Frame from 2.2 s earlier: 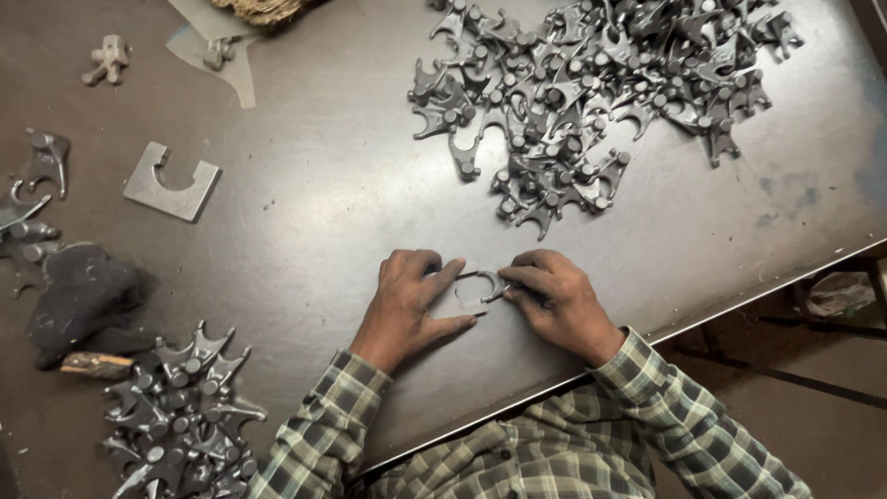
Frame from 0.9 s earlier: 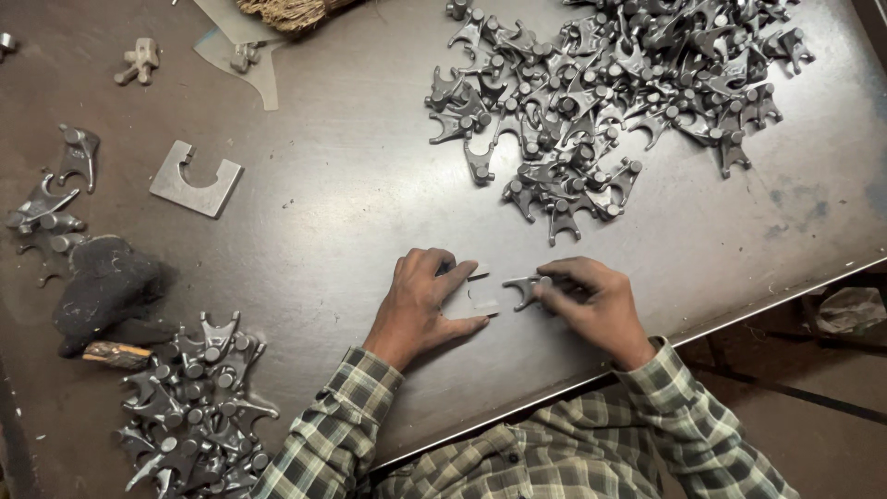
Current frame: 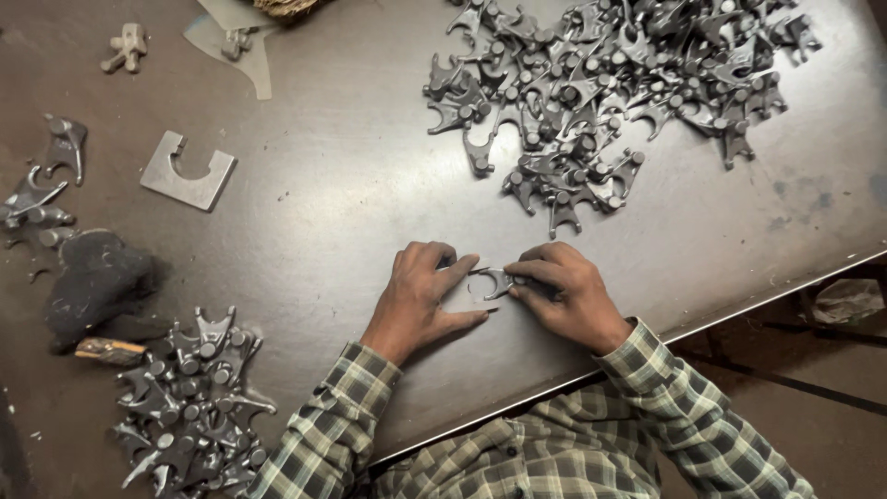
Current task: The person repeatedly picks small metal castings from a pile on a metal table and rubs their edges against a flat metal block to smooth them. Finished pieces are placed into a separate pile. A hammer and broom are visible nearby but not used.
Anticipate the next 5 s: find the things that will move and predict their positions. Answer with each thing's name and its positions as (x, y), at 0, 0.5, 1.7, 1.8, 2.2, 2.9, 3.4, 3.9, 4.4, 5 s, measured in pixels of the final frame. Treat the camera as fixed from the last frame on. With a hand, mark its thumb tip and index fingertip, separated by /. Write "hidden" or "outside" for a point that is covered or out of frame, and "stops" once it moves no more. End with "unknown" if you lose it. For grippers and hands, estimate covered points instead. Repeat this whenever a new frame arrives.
forked metal casting: (563, 211) (568, 211) (515, 280) (504, 283) (571, 277) hidden hidden hidden hidden hidden
forked metal casting: hidden hidden (600, 200) (600, 200) (600, 200) (596, 234) (534, 275) (509, 278) (503, 275) (254, 388)
right hand: (520, 292)/(515, 270) (587, 224)/(553, 200) (528, 292)/(521, 266) (516, 293)/(507, 267) (572, 285)/(564, 253) (602, 232)/(594, 212) (540, 289)/(537, 257) (521, 287)/(512, 261) (514, 288)/(509, 259) (474, 241)/(468, 212)

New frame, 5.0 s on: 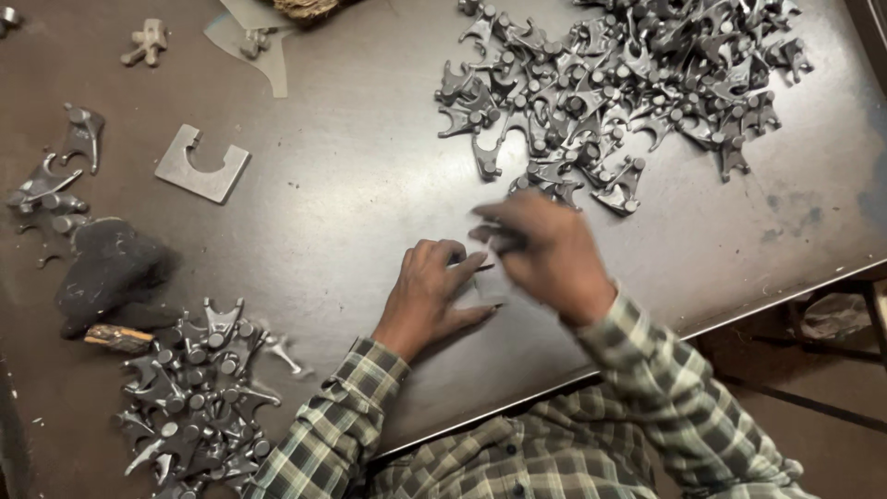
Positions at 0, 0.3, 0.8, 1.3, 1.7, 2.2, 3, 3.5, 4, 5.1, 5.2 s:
forked metal casting: (525, 193) (524, 192) (541, 259) (518, 277) (514, 276) (508, 278) (506, 278) (507, 280) (534, 274) hidden hidden
left hand: (488, 316)/(478, 264) (490, 313)/(481, 256) (492, 315)/(481, 256) (490, 316)/(480, 257) (491, 317)/(480, 257) (490, 317)/(481, 259) (479, 316)/(477, 259) (471, 313)/(466, 259) (459, 314)/(451, 258) (472, 319)/(468, 261) (472, 319)/(468, 260)
right hand: (481, 242)/(477, 214) (520, 201)/(530, 180) (552, 270)/(548, 248) (533, 289)/(532, 260) (524, 287)/(524, 259) (516, 289)/(516, 264) (508, 290)/(512, 260) (514, 293)/(508, 274) (540, 286)/(525, 255) (427, 112)/(449, 69) (409, 117)/(431, 91)

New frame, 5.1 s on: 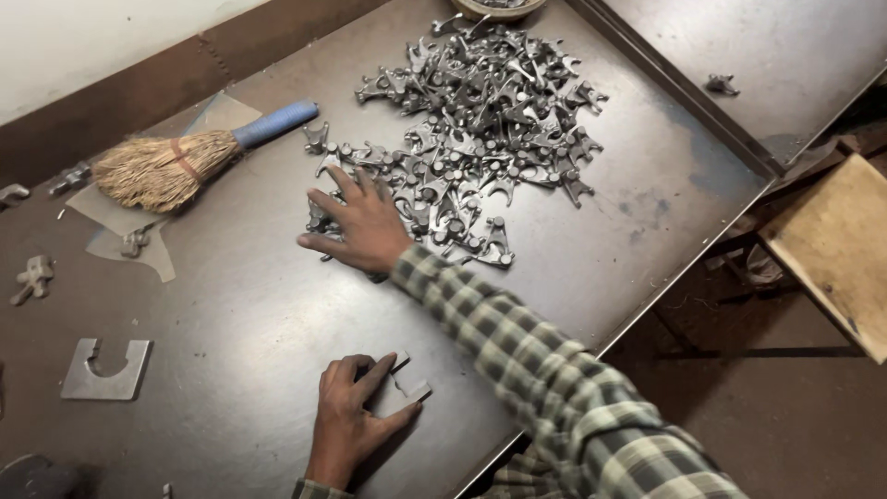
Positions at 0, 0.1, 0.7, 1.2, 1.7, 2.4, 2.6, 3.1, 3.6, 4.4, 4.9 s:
forked metal casting: hidden hidden (463, 304) (452, 353) (449, 352) (464, 320) hidden hidden hidden hidden hidden
forked metal casting: hidden hidden (420, 299) (420, 299) (420, 299) (420, 299) (420, 302) (434, 364) (428, 365) (417, 353) hidden
forked metal casting: hidden hidden hidden hidden hidden hidden hidden (424, 275) (424, 275) (424, 275) (437, 288)
left hand: (412, 410)/(391, 356) (412, 410)/(391, 354) (419, 404)/(397, 354) (421, 406)/(400, 356) (423, 408)/(399, 353) (430, 407)/(404, 354) (429, 407)/(403, 354) (430, 407)/(404, 354) (425, 406)/(402, 354) (423, 393)/(395, 366) (422, 400)/(401, 350)
right hand: (304, 243)/(315, 200) (291, 253)/(308, 222) (461, 295)/(458, 274) (469, 360)/(464, 340) (458, 359)/(447, 333) (462, 320)/(446, 305) (439, 315)/(433, 288) (453, 368)/(441, 344) (444, 368)/(431, 347) (430, 362)/(419, 331) (393, 306)/(395, 295)

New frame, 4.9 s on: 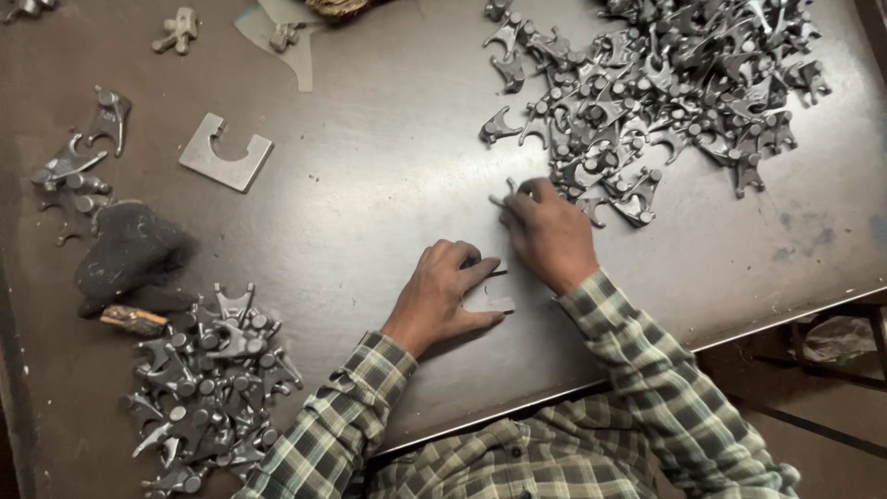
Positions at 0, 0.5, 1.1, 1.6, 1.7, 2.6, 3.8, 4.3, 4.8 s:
forked metal casting: (513, 202) (581, 269) (539, 288) (518, 287) (519, 285) hidden hidden hidden hidden
forked metal casting: (558, 219) (564, 237) (547, 243) (547, 243) (547, 243) (567, 248) (510, 300) stops
left hand: (496, 319)/(495, 263) (496, 321)/(489, 266) (497, 324)/(491, 267) (496, 323)/(493, 267) (496, 323)/(493, 266) (497, 321)/(493, 267) (483, 320)/(486, 264) (476, 322)/(477, 265) (487, 326)/(491, 263)
right hand: (504, 218)/(510, 208) (558, 273)/(574, 237) (539, 302)/(545, 274) (522, 297)/(520, 271) (522, 300)/(519, 271) (588, 249)/(569, 223) (531, 304)/(526, 285) outside (531, 317)/(535, 278)

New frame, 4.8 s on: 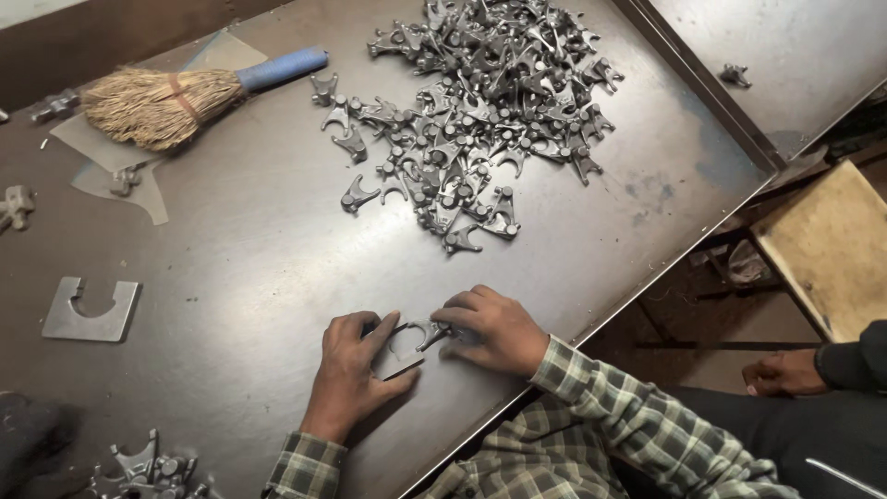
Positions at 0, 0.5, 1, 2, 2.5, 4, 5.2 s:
forked metal casting: (434, 334) (448, 321) hidden hidden hidden hidden hidden
forked metal casting: (460, 241) (460, 241) (454, 239) (444, 320) (462, 305) (486, 297) hidden
forked metal casting: (504, 207) (504, 207) (504, 207) (504, 207) (504, 207) (504, 207) (422, 332)
right hand: (447, 352)/(437, 316) (457, 321)/(445, 302) (431, 264)/(445, 233) (446, 331)/(440, 306) (458, 319)/(452, 299) (488, 310)/(476, 286) (436, 344)/(420, 318)

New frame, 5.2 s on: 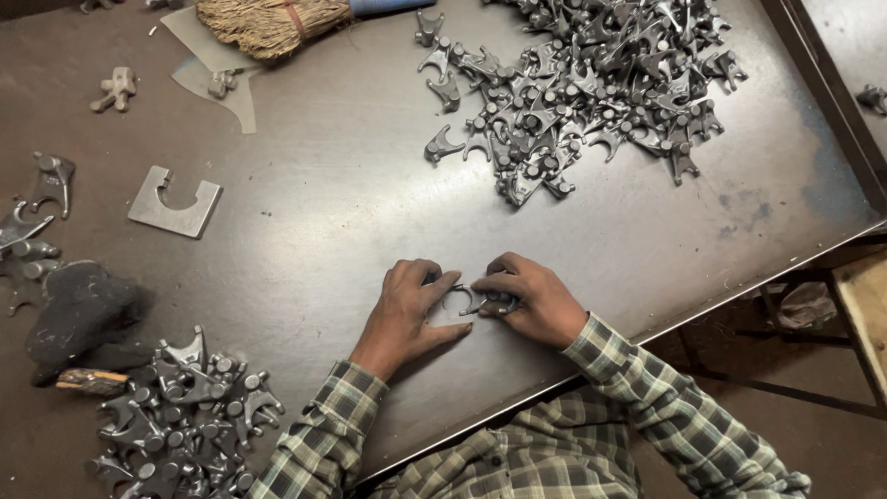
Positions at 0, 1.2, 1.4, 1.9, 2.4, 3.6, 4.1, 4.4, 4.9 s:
forked metal casting: (557, 186) (503, 291) (485, 297) (478, 302) (605, 253) hidden hidden hidden hidden
bunch of metal castings: hidden hidden hidden (516, 188) (516, 188) (516, 188) (515, 183) (468, 182) (488, 225)
right hand: (485, 314)/(476, 284) (510, 299)/(508, 276) (500, 304)/(490, 281) (497, 306)/(476, 284) (608, 251)/(598, 234) (845, 138)/outside (502, 184)/(517, 131) (448, 222)/(442, 183) (485, 254)/(492, 232)

